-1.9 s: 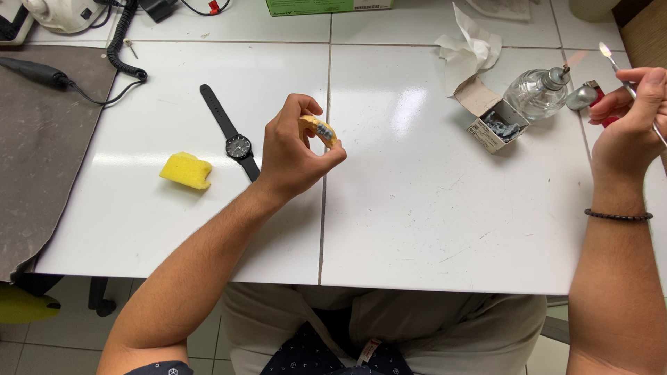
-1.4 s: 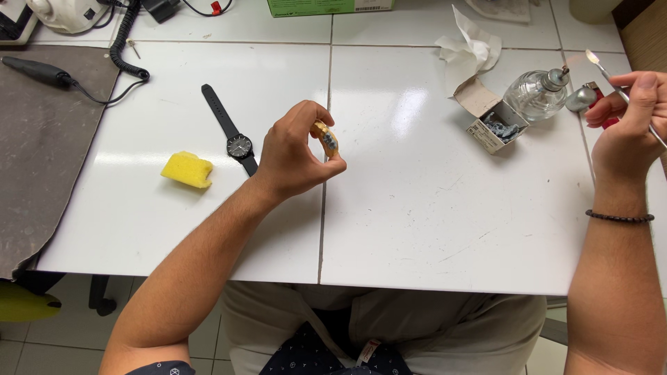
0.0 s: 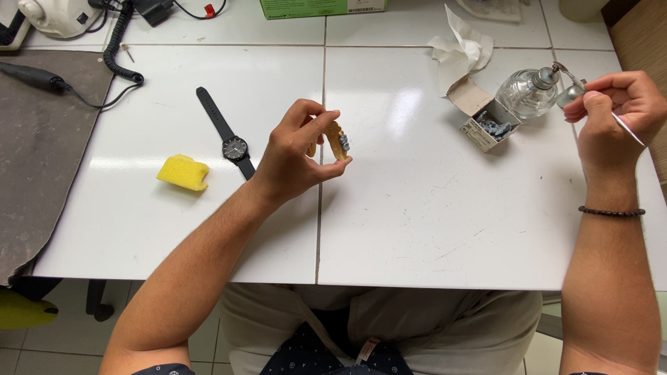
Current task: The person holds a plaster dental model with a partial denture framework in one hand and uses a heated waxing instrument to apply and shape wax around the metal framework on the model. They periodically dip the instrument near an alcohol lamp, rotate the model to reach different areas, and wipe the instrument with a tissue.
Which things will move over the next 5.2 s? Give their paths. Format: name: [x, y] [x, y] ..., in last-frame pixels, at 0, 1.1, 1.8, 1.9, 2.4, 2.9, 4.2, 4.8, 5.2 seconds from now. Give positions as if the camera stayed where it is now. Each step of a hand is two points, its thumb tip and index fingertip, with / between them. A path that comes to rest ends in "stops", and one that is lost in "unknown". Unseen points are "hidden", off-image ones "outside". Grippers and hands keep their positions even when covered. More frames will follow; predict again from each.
yellow plaster dental model: [333, 140] [334, 143] [335, 145] [336, 146] [335, 148] [336, 149] [341, 156] [344, 152] [350, 160]
metal waxing instrument: [602, 106] [597, 107] [590, 111] [572, 111] [522, 135] [526, 144] [552, 92] [557, 101] [441, 164]
small open cardboard box of wax: [489, 123] [489, 123] [489, 123] [489, 123] [459, 137] [447, 134] stops
left hand: [348, 158]/[340, 117] [349, 161]/[339, 122] [349, 164]/[338, 129] [349, 163]/[339, 131] [348, 165]/[338, 134] [351, 165]/[339, 135] [352, 177]/[347, 141] [352, 172]/[346, 136] [348, 180]/[358, 137]
right hand: [599, 99]/[588, 97] [595, 100]/[583, 98] [573, 99]/[563, 98] [556, 101]/[551, 106] [497, 132]/[492, 129] [508, 142]/[499, 144] [560, 93]/[543, 93] [541, 97]/[538, 95] [401, 164]/[404, 157]

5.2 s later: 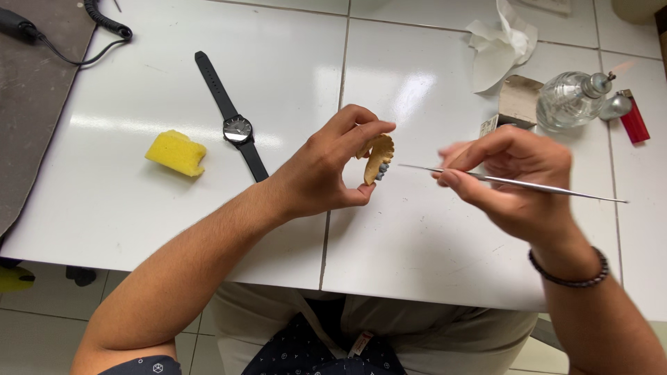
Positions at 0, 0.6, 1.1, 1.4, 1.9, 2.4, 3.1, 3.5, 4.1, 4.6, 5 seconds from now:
yellow plaster dental model: [377, 156] [390, 179] [388, 182] [388, 183] [388, 183] [389, 173] [380, 152] stops
metal waxing instrument: [513, 182] [496, 222] [495, 225] [495, 225] [493, 224] [650, 94] outside outside outside [614, 168] [611, 172]
left hand: [369, 181]/[395, 126] [385, 194]/[406, 153] [383, 194]/[407, 152] [382, 194]/[408, 153] [384, 194]/[408, 152] [382, 188]/[403, 148] [377, 176]/[388, 132] [376, 175]/[390, 130] [375, 174]/[388, 128] stops
right hand: [450, 173]/[458, 164] [437, 197]/[458, 207] [432, 198]/[452, 211] [431, 200]/[453, 213] [429, 197]/[449, 209] [646, 127]/[638, 128] [652, 116]/[661, 113] [654, 118]/[661, 110] [654, 117]/[661, 113] [557, 155]/[578, 166] [553, 163]/[570, 168]

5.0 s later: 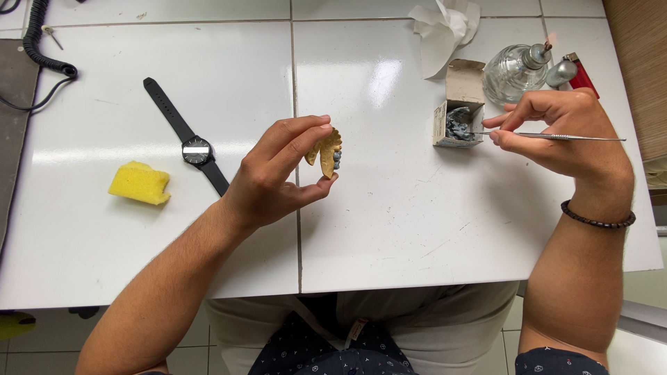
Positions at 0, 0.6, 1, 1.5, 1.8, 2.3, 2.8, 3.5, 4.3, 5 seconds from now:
yellow plaster dental model: [328, 150] [341, 164] [355, 187] [359, 188] [359, 189] stops
metal waxing instrument: [545, 135] [476, 165] [462, 201] [464, 205] stops
left hand: [331, 171]/[330, 130] [343, 188]/[350, 136] [354, 215]/[371, 156] [357, 214]/[370, 162] stops
right hand: [496, 134]/[511, 136] [429, 169]/[444, 165] [405, 202]/[423, 204] [407, 202]/[423, 206] [403, 203]/[418, 205] stops

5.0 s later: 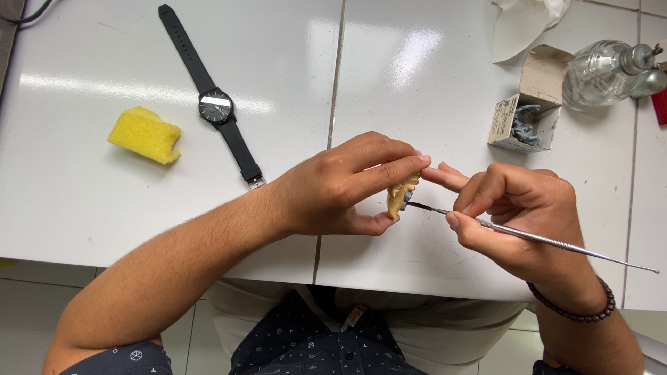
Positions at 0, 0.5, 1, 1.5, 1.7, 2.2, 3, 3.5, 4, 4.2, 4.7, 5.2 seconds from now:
yellow plaster dental model: [400, 192] [400, 192] [401, 192] [400, 192] [400, 192] [407, 184] [417, 191] [411, 196] [411, 184] stops
metal waxing instrument: [530, 236] [528, 235] [532, 236] [528, 236] [528, 236] [598, 190] hidden hidden outside outside outside outside
left hand: [389, 213]/[431, 161] [391, 214]/[431, 160] [392, 213]/[432, 161] [390, 213]/[431, 160] [391, 213]/[432, 160] [392, 213]/[428, 154] [378, 230]/[424, 156] [369, 231]/[426, 158] [376, 223]/[422, 147] stops
right hand: [451, 214]/[472, 223] [450, 215]/[467, 223] [451, 214]/[472, 221] [450, 217]/[466, 222] [449, 216]/[467, 222] [572, 170]/[590, 184] unknown

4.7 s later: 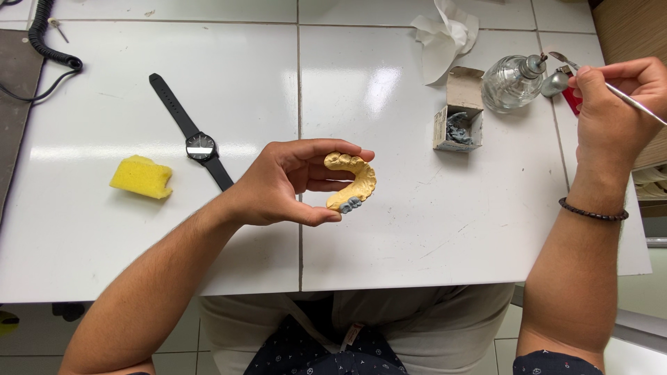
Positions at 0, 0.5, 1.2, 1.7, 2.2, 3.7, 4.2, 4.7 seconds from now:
metal waxing instrument: [615, 91] [611, 90] [611, 91] [539, 124] [531, 127] [456, 206] [456, 206] [465, 206]
left hand: [339, 218]/[360, 149] [339, 219]/[361, 151] [340, 217]/[361, 152] [339, 218]/[360, 153] [340, 217]/[361, 153] [358, 204]/[358, 147] stops
right hand: [593, 75]/[597, 73] [590, 77]/[595, 71] [585, 78]/[590, 78] [495, 117]/[510, 124] [488, 122]/[501, 125] [401, 197]/[416, 201] [402, 196]/[417, 203] [407, 193]/[423, 199]

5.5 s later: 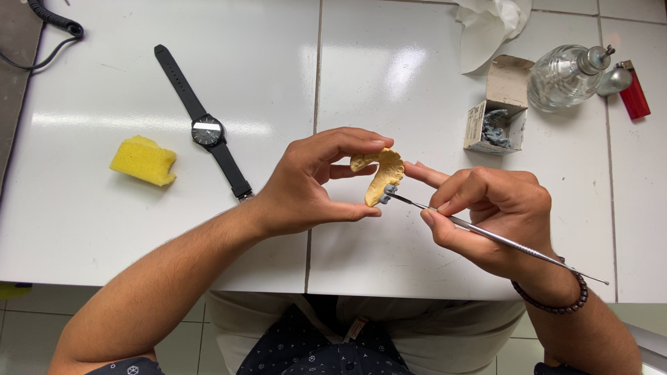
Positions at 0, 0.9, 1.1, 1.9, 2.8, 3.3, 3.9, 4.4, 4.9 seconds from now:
yellow plaster dental model: [386, 173] [391, 187] [390, 193] [391, 194] [391, 191] [393, 186] [383, 176] [388, 176] [370, 160]
metal waxing instrument: [495, 237] [518, 207] [476, 193] [463, 194] [470, 190] [473, 184] [449, 188] [458, 187] outside
left hand: [377, 214]/[386, 151] [363, 219]/[394, 144] [357, 221]/[396, 147] [354, 216]/[395, 149] [355, 215]/[399, 147] [366, 218]/[395, 156] [385, 191]/[375, 158] [381, 188]/[383, 147] [362, 168]/[368, 133]
right hand: [431, 211]/[448, 220] [478, 173]/[462, 170] [429, 174]/[429, 154] [409, 183]/[415, 155] [414, 176]/[424, 150] [417, 174]/[427, 144] [402, 187]/[404, 154] [410, 185]/[413, 152] outside/[655, 92]

